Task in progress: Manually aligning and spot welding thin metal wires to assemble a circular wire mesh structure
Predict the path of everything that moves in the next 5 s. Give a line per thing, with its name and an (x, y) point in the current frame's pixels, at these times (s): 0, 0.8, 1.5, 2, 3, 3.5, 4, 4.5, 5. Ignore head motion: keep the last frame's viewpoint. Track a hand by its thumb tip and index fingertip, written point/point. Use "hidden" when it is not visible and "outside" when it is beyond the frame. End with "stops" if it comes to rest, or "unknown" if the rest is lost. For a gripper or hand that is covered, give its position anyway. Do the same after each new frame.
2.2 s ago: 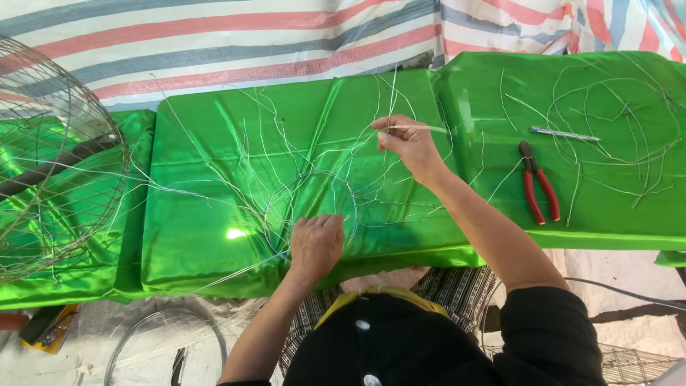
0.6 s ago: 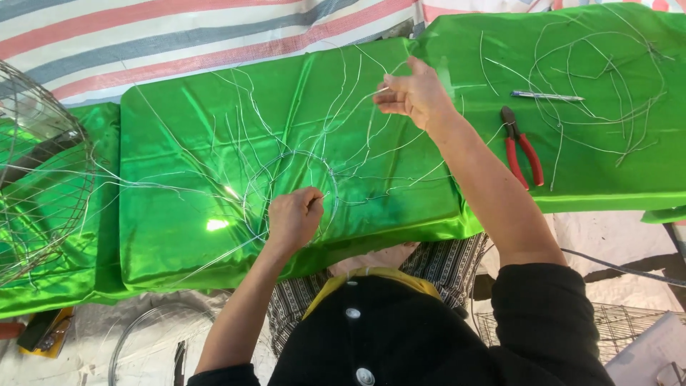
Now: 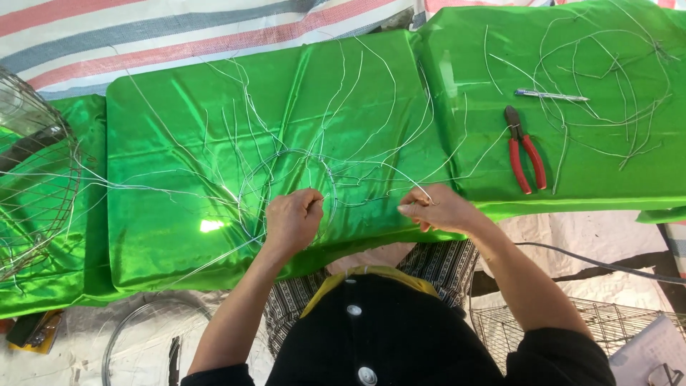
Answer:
left hand: (319, 204)/(322, 203) (316, 204)/(323, 201) (317, 202)/(322, 199) (317, 201)/(325, 196) (314, 196)/(319, 192) (315, 191)/(319, 188) (316, 192)/(317, 189) stops
right hand: (403, 209)/(403, 208) (443, 162)/(430, 162) (382, 186)/(368, 193) (321, 173)/(318, 178) (320, 178)/(320, 181) (318, 174)/(322, 181) (320, 176)/(319, 182) (322, 174)/(318, 176) (320, 180)/(315, 180)

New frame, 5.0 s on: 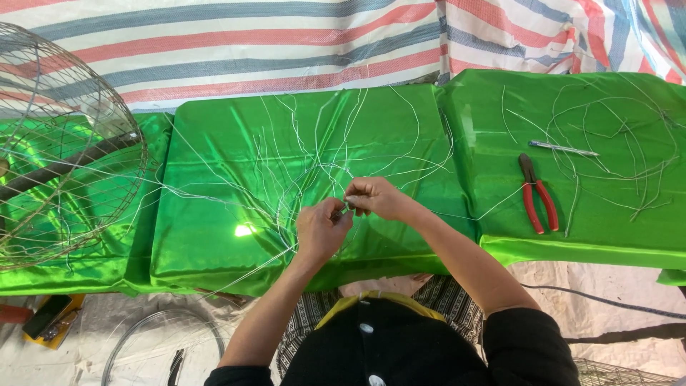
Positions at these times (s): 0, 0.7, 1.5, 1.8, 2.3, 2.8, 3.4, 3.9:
left hand: (352, 214)/(343, 213) (332, 201)/(335, 198) (357, 209)/(350, 219) (357, 216)/(347, 220) (358, 212)/(349, 186) (343, 206)/(343, 216) (345, 203)/(341, 208) (346, 203)/(342, 209)
right hand: (348, 200)/(343, 200) (353, 202)/(352, 202) (366, 187)/(366, 187) (381, 172)/(379, 174) (380, 169)/(377, 167) (394, 180)/(386, 167) (408, 206)/(400, 195) (412, 200)/(401, 196)

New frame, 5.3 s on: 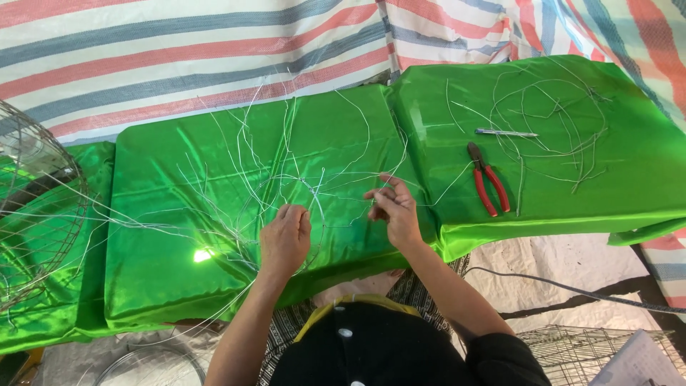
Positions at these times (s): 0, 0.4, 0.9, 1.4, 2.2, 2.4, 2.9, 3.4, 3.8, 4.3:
left hand: (306, 213)/(305, 220) (305, 215)/(303, 222) (304, 213)/(303, 221) (307, 214)/(308, 222) (320, 218)/(316, 225) (317, 217)/(317, 225) (304, 225)/(306, 217) (310, 217)/(306, 219) (316, 216)/(311, 216) (314, 212)/(309, 224)
right hand: (377, 195)/(383, 175) (387, 189)/(401, 155) (419, 193)/(412, 184) (401, 182)/(386, 178) (282, 143)/(280, 145) (285, 175)/(275, 169) (297, 189)/(291, 186) (296, 189)/(290, 186) (293, 194)/(285, 191) (291, 191)/(285, 188)

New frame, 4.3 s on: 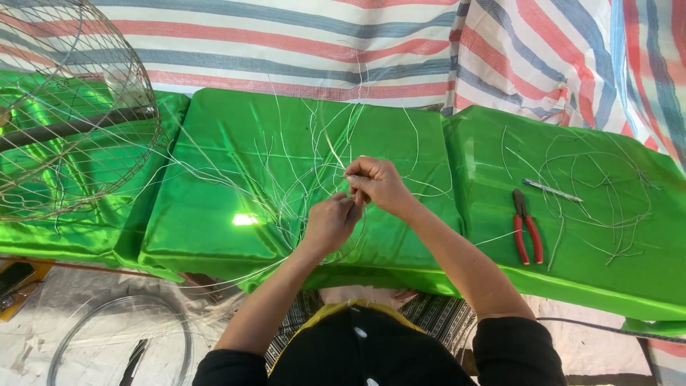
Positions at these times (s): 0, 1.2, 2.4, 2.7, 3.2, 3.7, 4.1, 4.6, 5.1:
left hand: (362, 205)/(352, 216) (353, 197)/(347, 204) (355, 207)/(355, 206) (350, 198)/(350, 204) (355, 197)/(356, 203) (358, 197)/(356, 211) (363, 207)/(360, 204) (363, 208)/(363, 198) (368, 201)/(364, 207)
right hand: (349, 179)/(344, 176) (367, 207)/(367, 196) (351, 225)/(347, 223) (351, 226)/(348, 221) (359, 228)/(353, 220) (370, 221)/(373, 208) (363, 215)/(364, 198) (370, 214)/(369, 218) (366, 215)/(368, 220)

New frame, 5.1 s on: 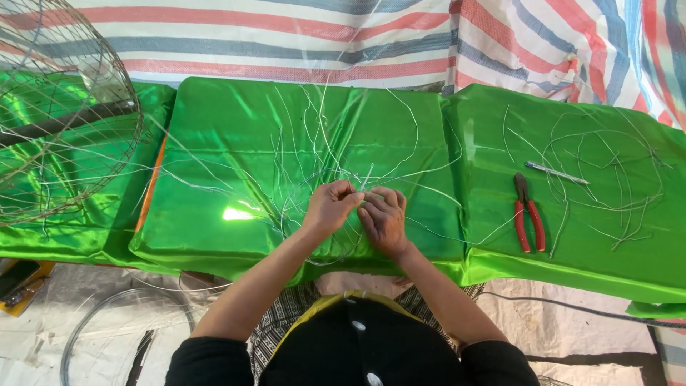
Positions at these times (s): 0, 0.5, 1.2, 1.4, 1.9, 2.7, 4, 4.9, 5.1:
left hand: (361, 194)/(357, 201) (355, 204)/(357, 200) (350, 204)/(355, 200) (351, 219)/(354, 203) (352, 219)/(352, 208) (351, 222)/(353, 212) (345, 208)/(352, 201) (349, 205)/(352, 207) (350, 204)/(351, 205)
right hand: (358, 209)/(361, 213) (361, 209)/(357, 208) (362, 209)/(355, 207) (362, 209)/(354, 206) (363, 191)/(359, 185) (365, 186)/(364, 184) (366, 188)/(365, 184) stops

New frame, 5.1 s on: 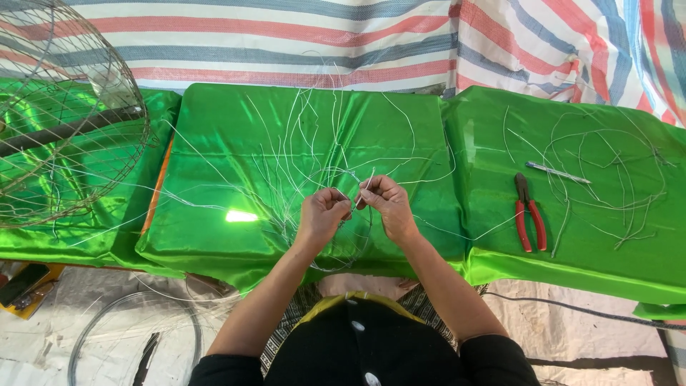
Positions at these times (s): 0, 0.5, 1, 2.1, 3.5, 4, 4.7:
left hand: (349, 204)/(350, 205) (353, 194)/(351, 204) (347, 194)/(349, 203) (348, 205)/(352, 213) (350, 233)/(351, 234) (349, 239)/(352, 240) (354, 233)/(354, 230)
right hand: (361, 192)/(363, 187) (361, 193)/(362, 188) (361, 193)/(362, 190) (357, 196)/(358, 190) (351, 212)/(343, 201) (349, 218)/(348, 211) (347, 214)/(354, 206)

